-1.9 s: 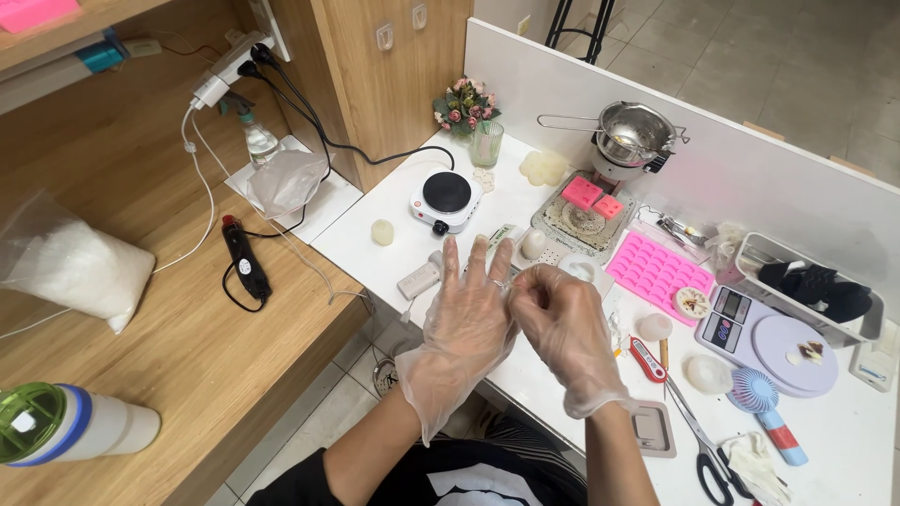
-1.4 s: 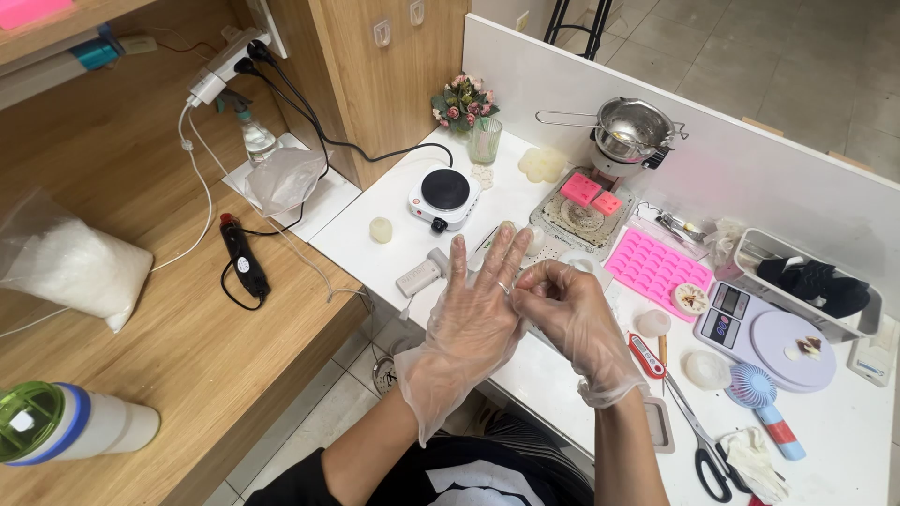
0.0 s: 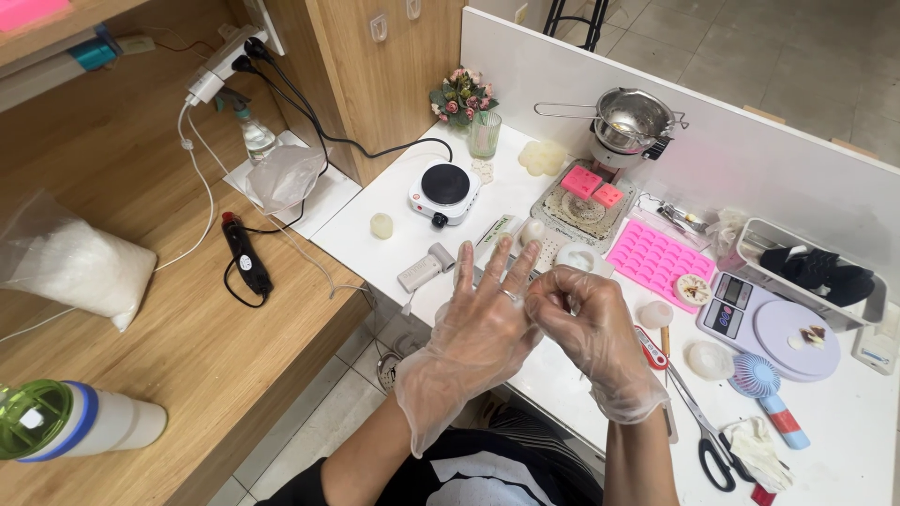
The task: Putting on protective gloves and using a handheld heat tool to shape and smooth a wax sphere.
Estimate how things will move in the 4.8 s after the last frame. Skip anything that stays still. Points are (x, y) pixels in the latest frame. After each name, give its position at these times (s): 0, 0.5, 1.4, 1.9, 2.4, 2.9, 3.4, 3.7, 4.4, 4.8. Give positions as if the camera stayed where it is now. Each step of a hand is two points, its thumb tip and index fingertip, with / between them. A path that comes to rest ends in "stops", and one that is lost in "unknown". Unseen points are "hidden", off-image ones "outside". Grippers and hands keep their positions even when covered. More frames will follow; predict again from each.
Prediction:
gray handheld blower tool: (426, 267) (426, 267) (426, 267) (426, 267) (426, 267) (426, 267) (426, 267) (447, 279) (552, 217) (627, 219)
left hand: (526, 325)/(534, 293) (526, 316)/(526, 298) (428, 314)/(448, 317) (401, 346)/(421, 355) (421, 314)/(433, 327) (506, 290)/(512, 301) (482, 240)/(483, 247) (449, 295)/(440, 267) (557, 251)/(554, 234) (607, 262)/(606, 203)
right hand: (529, 307)/(523, 308) (525, 304)/(527, 291) (894, 403)/(890, 399) unknown

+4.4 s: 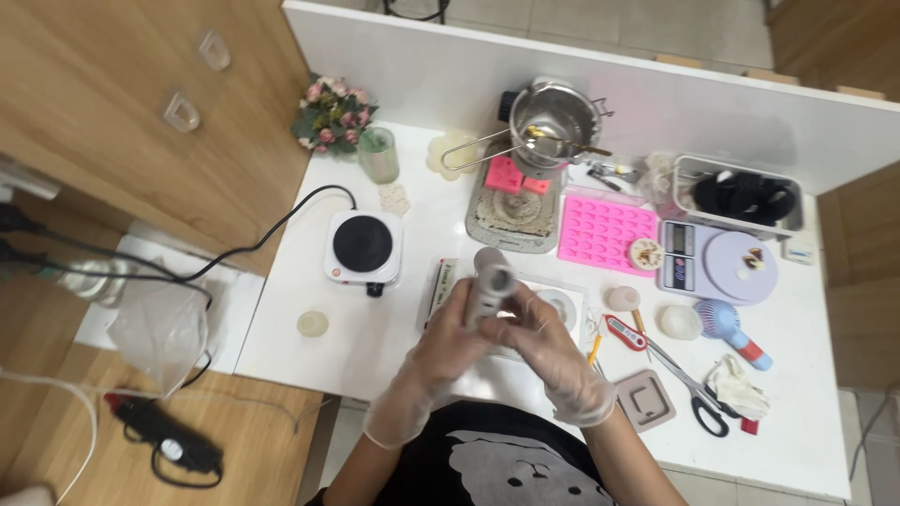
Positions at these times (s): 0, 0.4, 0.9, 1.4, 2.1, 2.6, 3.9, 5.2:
gray handheld blower tool: (488, 290) (571, 278) (557, 303) (564, 327) (576, 365) (663, 388) (664, 372) (609, 339)
left hand: (508, 326)/(494, 298) (561, 314)/(541, 253) (564, 351)/(555, 290) (569, 366)/(573, 330) (546, 405)/(546, 415) (454, 336)/(463, 333) (431, 431)/(425, 414) (518, 321)/(500, 256)
right hand: (476, 331)/(479, 295) (555, 298)/(569, 259) (551, 328)/(553, 286) (564, 343)/(550, 322) (553, 357)/(541, 349) (628, 385)/(635, 365) (700, 432)/(634, 358) (557, 359)/(602, 333)

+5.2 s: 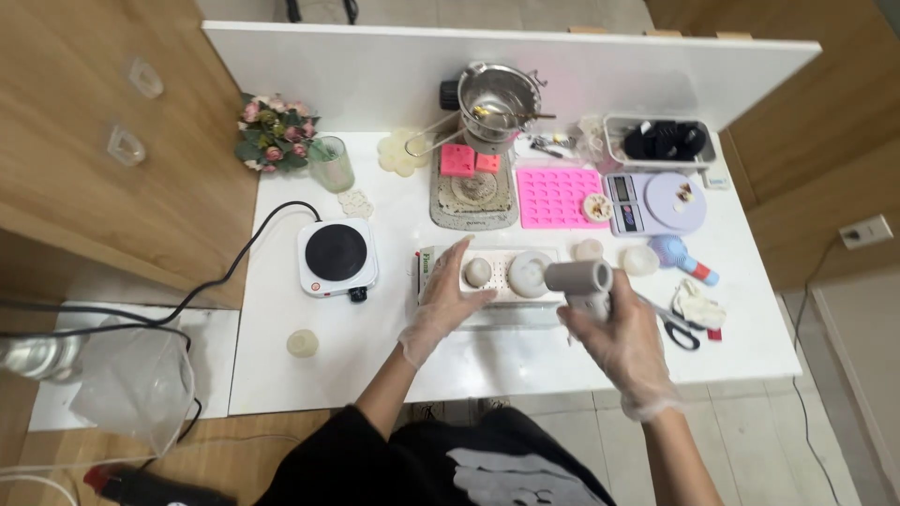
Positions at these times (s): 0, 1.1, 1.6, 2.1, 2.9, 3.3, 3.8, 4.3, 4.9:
gray handheld blower tool: (584, 290) (571, 260) (554, 191) (543, 159) (551, 147) (538, 166) (531, 141) (521, 166) (501, 183)
translucent white wax sphere: (477, 271) (479, 240) (454, 167) (452, 148) (463, 157) (449, 157) (422, 170) (424, 178) (411, 203)
left hand: (496, 296)/(467, 240) (505, 262)/(506, 223) (467, 195)/(483, 152) (475, 180)/(485, 137) (487, 186)/(490, 146) (477, 187)/(474, 146) (456, 197)/(444, 160) (454, 206)/(447, 168) (441, 227)/(433, 189)
right hand: (543, 318)/(576, 286) (535, 288)/(556, 265) (507, 221)/(532, 191) (502, 195)/(523, 163) (514, 192)/(531, 152) (513, 205)/(519, 160) (499, 195)/(503, 144) (501, 212)/(500, 160) (483, 226)/(482, 178)

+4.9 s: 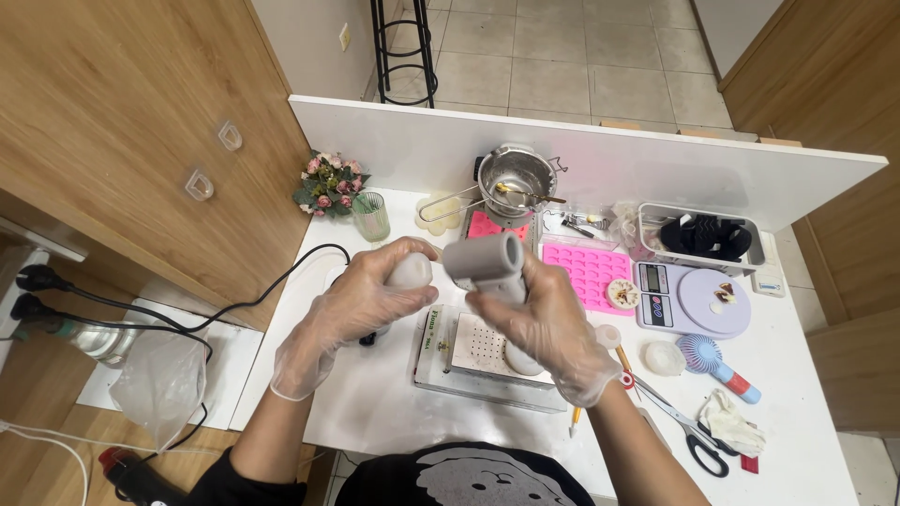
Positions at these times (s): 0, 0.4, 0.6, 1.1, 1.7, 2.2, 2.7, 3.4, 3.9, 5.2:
gray handheld blower tool: (491, 268) (494, 265) (495, 268) (499, 272) (496, 280) (492, 278) (491, 282) (503, 301) (505, 355) (453, 380)
translucent white wax sphere: (411, 273) (414, 272) (414, 273) (415, 273) (420, 277) (421, 278) (420, 281) (445, 307) (448, 321) (410, 325)
left hand: (433, 301)/(433, 262) (437, 302)/(437, 264) (438, 301)/(438, 264) (438, 300)/(439, 264) (443, 305)/(444, 262) (444, 306)/(445, 265) (443, 308)/(444, 265) (394, 283)/(444, 264) (425, 316)/(442, 294) (396, 311)/(414, 293)
right hand: (466, 309)/(474, 261) (467, 307)/(475, 262) (475, 309)/(483, 266) (473, 319)/(482, 273) (478, 319)/(483, 275) (475, 319)/(481, 274) (475, 323)/(479, 279) (473, 340)/(489, 305) (476, 384)/(492, 347) (410, 389)/(438, 370)

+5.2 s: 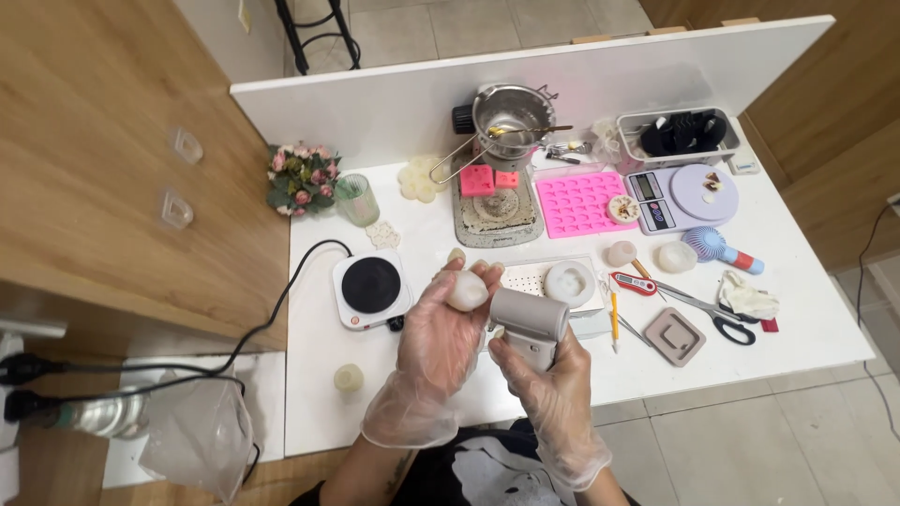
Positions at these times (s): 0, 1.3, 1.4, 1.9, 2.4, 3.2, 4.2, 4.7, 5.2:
gray handheld blower tool: (529, 327) (578, 447) (577, 458) outside outside outside outside outside outside
translucent white wax sphere: (467, 290) (522, 380) (523, 393) (579, 418) (663, 461) (586, 452) (600, 471) stops
left hand: (451, 280)/(459, 259) (513, 359)/(530, 347) (516, 371)/(535, 359) (578, 394)/(596, 395) (673, 426)/(690, 437) (593, 428)/(612, 435) (605, 447)/(624, 451) (611, 448)/(632, 461) (607, 444)/(625, 467)
right hand: (492, 348)/(507, 325) (534, 451)/(571, 429) (534, 459)/(571, 436) (581, 500)/(618, 476) outside outside outside outside outside

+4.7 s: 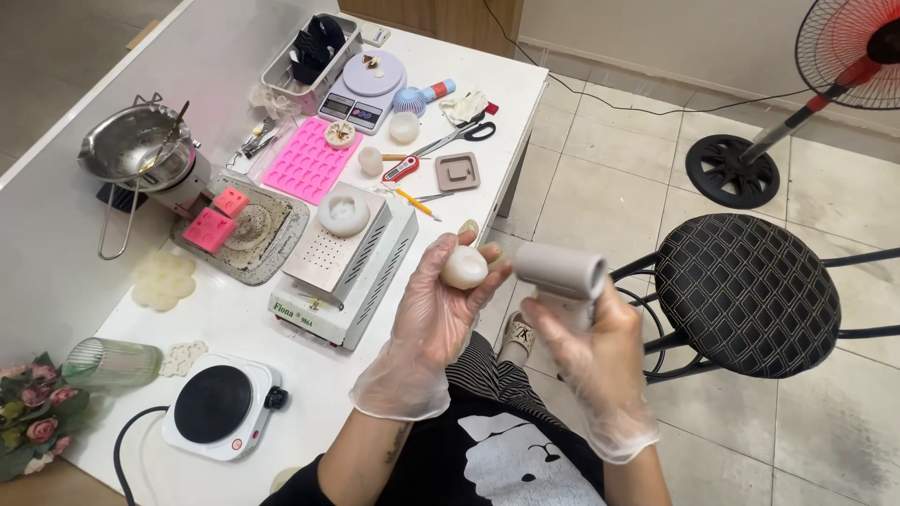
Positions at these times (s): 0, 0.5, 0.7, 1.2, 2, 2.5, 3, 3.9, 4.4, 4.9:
gray handheld blower tool: (561, 282) (551, 289) (548, 292) (560, 289) (548, 296) (548, 298) (545, 299) (547, 294) (521, 302) (544, 290)
translucent white wax sphere: (464, 267) (466, 266) (464, 272) (468, 273) (474, 274) (465, 276) (467, 278) (466, 274) (439, 260) (445, 262)
left hand: (445, 241)/(469, 234) (442, 243)/(468, 242) (446, 250)/(462, 247) (453, 252)/(466, 248) (458, 252)/(474, 244) (450, 250)/(472, 242) (454, 254)/(473, 249) (452, 252)/(471, 246) (425, 237)/(440, 236) (430, 233)/(448, 233)
right hand: (521, 311)/(541, 269) (515, 326)/(527, 281) (511, 324)/(529, 278) (519, 323)/(538, 278) (520, 323)/(535, 286) (515, 325)/(534, 284) (516, 328)/(530, 291) (518, 324)/(536, 282) (491, 323)/(520, 295) (499, 313)/(531, 287)

